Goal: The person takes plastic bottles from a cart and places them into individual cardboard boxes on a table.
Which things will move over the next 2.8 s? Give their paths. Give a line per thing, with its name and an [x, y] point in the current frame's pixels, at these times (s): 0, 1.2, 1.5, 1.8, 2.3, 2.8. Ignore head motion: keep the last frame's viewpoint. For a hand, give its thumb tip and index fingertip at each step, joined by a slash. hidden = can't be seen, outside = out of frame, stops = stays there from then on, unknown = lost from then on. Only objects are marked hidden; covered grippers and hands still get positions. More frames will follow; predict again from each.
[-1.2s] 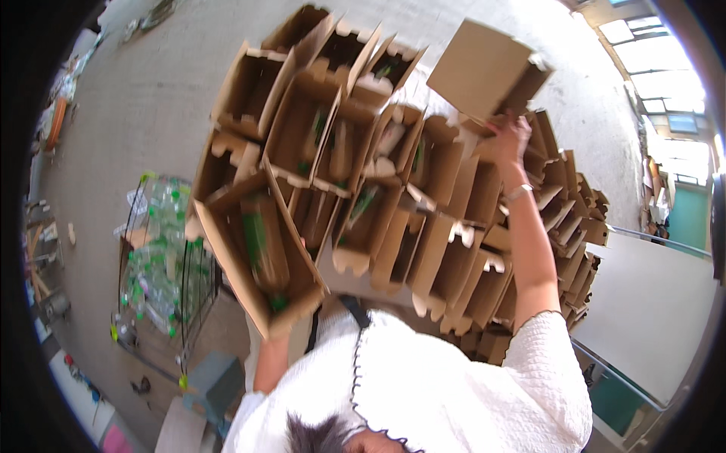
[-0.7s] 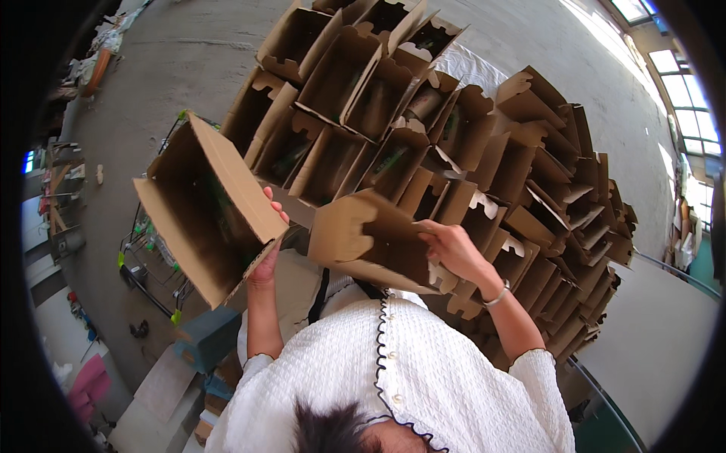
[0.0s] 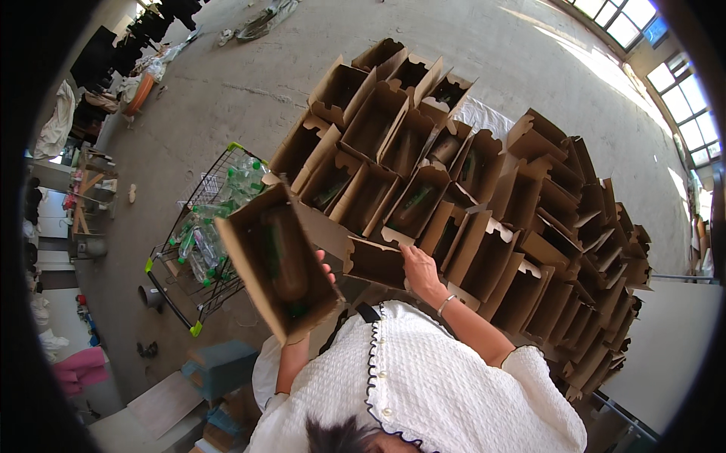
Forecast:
open cardboard box with a plastic bottle inside: [279, 260] [479, 176] [517, 121] [511, 101] [488, 107] [488, 107]
empty open cardboard box: [377, 263] [374, 248] stops
left hand: [276, 272]/[304, 248] [404, 180]/[432, 187] [376, 234]/[374, 215] [339, 262]/[335, 247] [355, 275]/[334, 256] [356, 280]/[333, 277]
right hand: [407, 263]/[402, 250] [513, 207]/[513, 196] [537, 136]/[538, 132] [522, 112]/[519, 111] [498, 118]/[495, 119] [497, 121]/[499, 118]

